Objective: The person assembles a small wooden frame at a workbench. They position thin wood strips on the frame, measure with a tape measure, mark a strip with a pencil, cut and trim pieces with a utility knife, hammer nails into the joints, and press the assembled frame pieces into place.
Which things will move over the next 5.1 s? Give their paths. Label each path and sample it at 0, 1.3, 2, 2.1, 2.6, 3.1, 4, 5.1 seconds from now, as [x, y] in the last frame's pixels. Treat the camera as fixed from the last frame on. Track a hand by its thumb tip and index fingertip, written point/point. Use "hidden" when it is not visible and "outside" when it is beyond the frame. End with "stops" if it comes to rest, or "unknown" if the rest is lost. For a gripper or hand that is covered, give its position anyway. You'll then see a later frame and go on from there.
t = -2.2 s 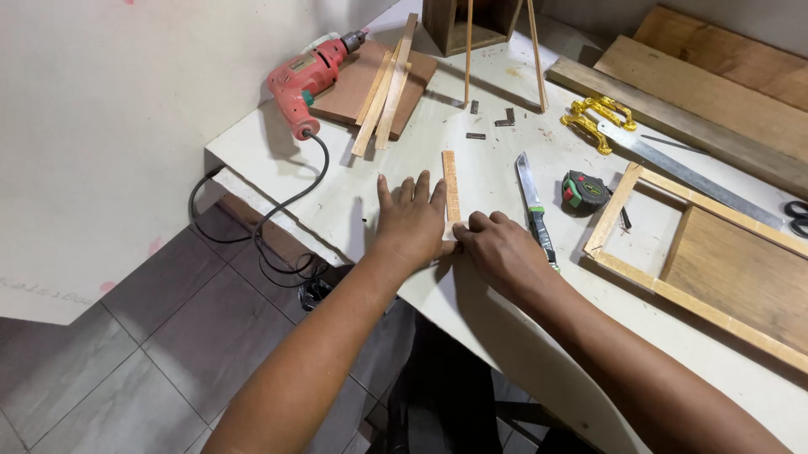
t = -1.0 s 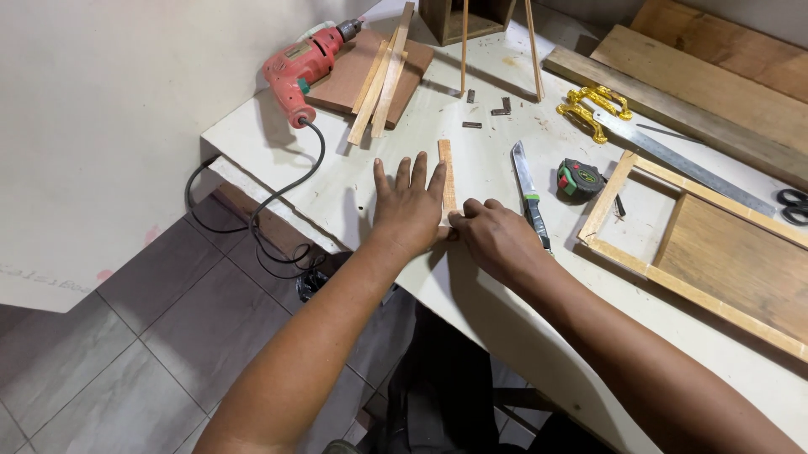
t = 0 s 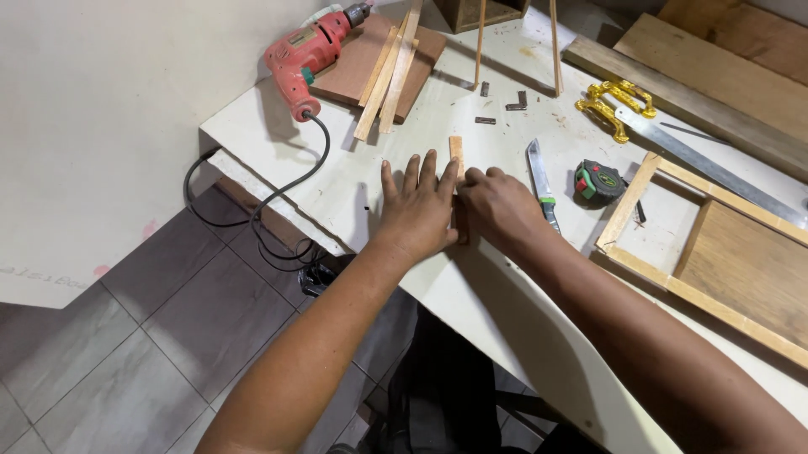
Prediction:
short thin wood strip: [460, 189] [459, 192] [462, 196] [460, 196] [463, 188] [464, 188] [437, 160] [488, 162]
folded piece of sandpaper: [460, 190] [458, 229] [451, 143] [449, 159] [464, 217] [480, 188] [474, 205] hidden
left hand: [453, 239]/[452, 160] [455, 238]/[451, 163] [463, 244]/[458, 155] [462, 244]/[460, 154] [445, 190]/[465, 184] [454, 189]/[450, 191] [434, 184]/[428, 177] [486, 171]/[486, 150]
right hand: [467, 209]/[464, 201] [470, 232]/[473, 234] [467, 154]/[467, 150] [466, 172]/[467, 171] [484, 236]/[468, 215] [502, 206]/[484, 186] [480, 207]/[477, 189] [500, 159]/[494, 155]

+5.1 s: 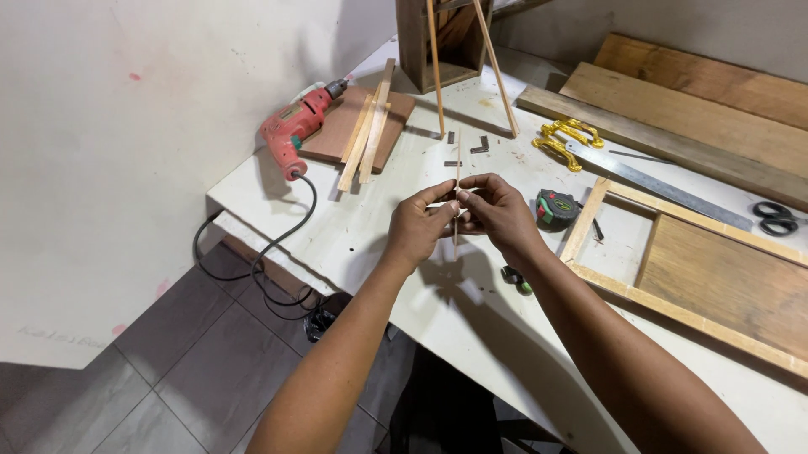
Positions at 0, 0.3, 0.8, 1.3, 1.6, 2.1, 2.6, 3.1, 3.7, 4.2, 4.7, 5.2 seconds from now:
short thin wood strip: [457, 194] [505, 194] [669, 254] outside outside outside outside outside outside outside stops
black and green tape measure: [555, 209] [555, 209] [555, 209] [555, 209] [555, 209] [555, 209] [555, 209] [555, 209] [555, 209] [555, 209] [555, 209] [536, 194]
left hand: [456, 203]/[455, 184] [496, 204]/[502, 184] [657, 253]/[659, 240] outside outside outside outside outside outside [764, 261]/[782, 237] [554, 222]/[569, 185] [520, 205]/[529, 174]
right hand: [466, 191]/[461, 188] [509, 199]/[512, 189] [675, 257]/[675, 239] outside outside outside outside outside outside [774, 269]/[788, 249] [572, 227]/[580, 196] [530, 219]/[540, 177]

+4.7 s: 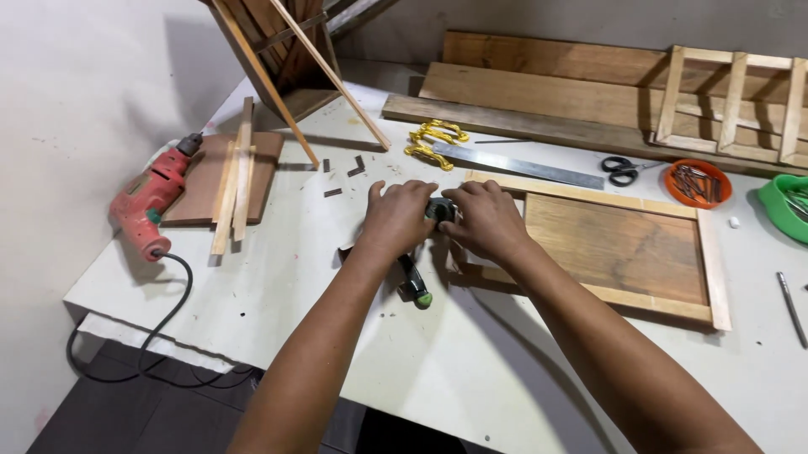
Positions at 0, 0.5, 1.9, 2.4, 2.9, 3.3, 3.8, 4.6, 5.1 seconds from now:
black and green tape measure: [439, 212] [408, 200] [559, 189] [537, 196] [573, 200] [656, 215] [654, 216] [601, 231] [714, 290]
left hand: [429, 223]/[434, 185] [397, 214]/[398, 182] [481, 166]/[480, 169] [457, 177]/[452, 182] [450, 181]/[445, 187] [452, 181]/[446, 187] [450, 179]/[444, 184] [579, 221]/[566, 226] [662, 272]/[647, 268]
right hand: [444, 224]/[445, 193] [410, 225]/[409, 182] [541, 181]/[533, 180] [528, 188]/[529, 190] [563, 195]/[563, 198] [644, 212]/[643, 206] [645, 212]/[640, 209] [587, 224]/[585, 225] [700, 283]/[691, 277]

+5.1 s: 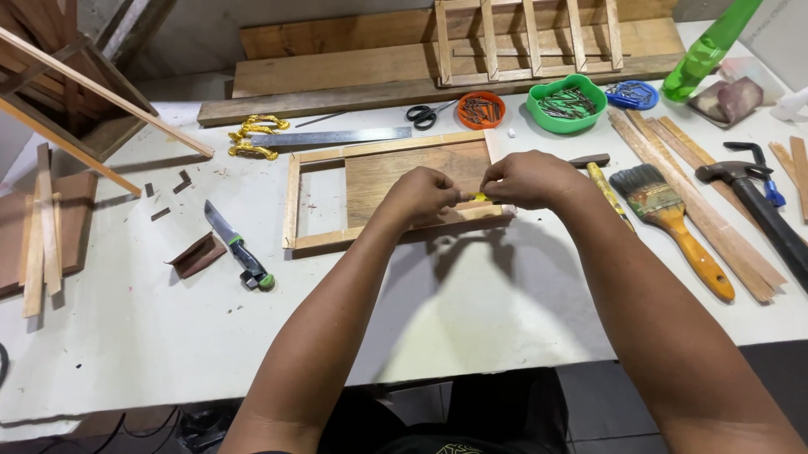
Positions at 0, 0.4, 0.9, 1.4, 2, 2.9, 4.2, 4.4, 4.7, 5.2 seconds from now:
short thin wood strip: [496, 158] [496, 158] [496, 158] [496, 158] [496, 158] [496, 158] [496, 158] [496, 176] [495, 183] [488, 188]
black and green tape measure: [501, 197] [531, 203] [532, 199] [401, 177] [156, 249] [123, 307] [139, 313] stops
left hand: [462, 195]/[456, 197] [422, 213]/[412, 215] [416, 211]/[406, 212] [390, 180]/[387, 175] [146, 251]/[151, 244] [91, 279]/[95, 260] [468, 152]/[470, 128] [474, 145]/[473, 132] [475, 147]/[475, 137] [472, 153]/[474, 140]
right hand: [488, 194]/[487, 192] [523, 204]/[519, 202] [522, 202]/[518, 196] [397, 161]/[389, 159] [134, 265]/[137, 236] [114, 306]/[92, 270] [486, 158]/[498, 145] [482, 155]/[489, 140] [482, 161]/[488, 144] [480, 161]/[484, 144]

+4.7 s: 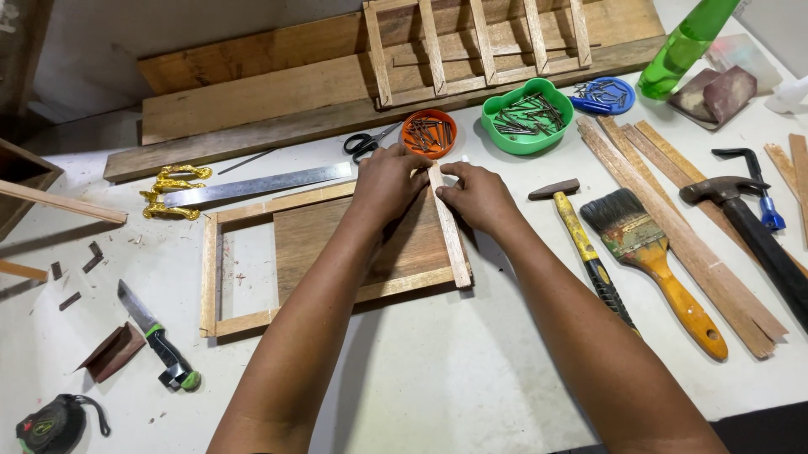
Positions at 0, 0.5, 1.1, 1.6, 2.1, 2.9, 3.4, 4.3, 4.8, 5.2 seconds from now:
short thin wood strip: [449, 226] [446, 226] [446, 229] [447, 227] [453, 209] stops
left hand: [428, 177]/[427, 165] [427, 183]/[428, 166] [425, 181]/[425, 166] [424, 181]/[425, 166] [433, 175]/[436, 155] [594, 221]/[591, 205] [640, 143]/[636, 132] [620, 74]/[616, 81] [630, 67]/[629, 72] [641, 78]/[631, 77]
right hand: [438, 192]/[444, 169] [436, 192]/[440, 170] [437, 194]/[440, 174] [435, 192]/[440, 172] [450, 185]/[458, 166] [600, 215]/[607, 209] [645, 138]/[655, 132] [658, 100]/[656, 86] [668, 78]/[667, 74] [648, 81]/[652, 82]

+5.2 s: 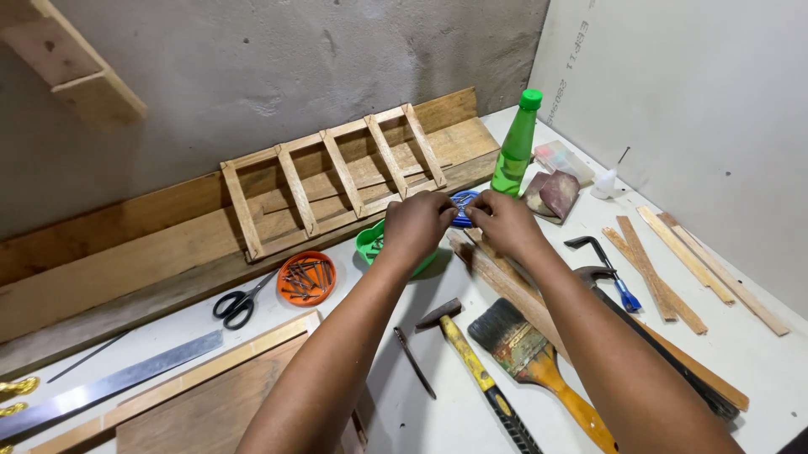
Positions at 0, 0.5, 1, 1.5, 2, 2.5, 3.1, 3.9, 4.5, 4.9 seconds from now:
short thin wood strip: [314, 323] [314, 323] [314, 323] [334, 373] [330, 377] [324, 383] [317, 391] [306, 407] stops
small metal nail: hidden [401, 287] [313, 318] [312, 315] [309, 317] [299, 319] [296, 320] hidden hidden hidden
left hand: [457, 213]/[450, 211] [376, 280]/[370, 277] [295, 327]/[292, 309] [304, 332]/[293, 315] [306, 333]/[295, 316] [304, 334]/[294, 315] [304, 334]/[292, 316] [296, 328]/[280, 301] [420, 365]/[419, 340] [453, 384]/[453, 363]
right hand: [467, 210]/[472, 208] [390, 259]/[388, 264] [310, 309]/[313, 306] [312, 301]/[315, 298] [313, 301]/[316, 298] [300, 316]/[304, 310] [295, 322]/[299, 310] [303, 329]/[302, 304] [425, 365]/[428, 341] [461, 403]/[466, 366]

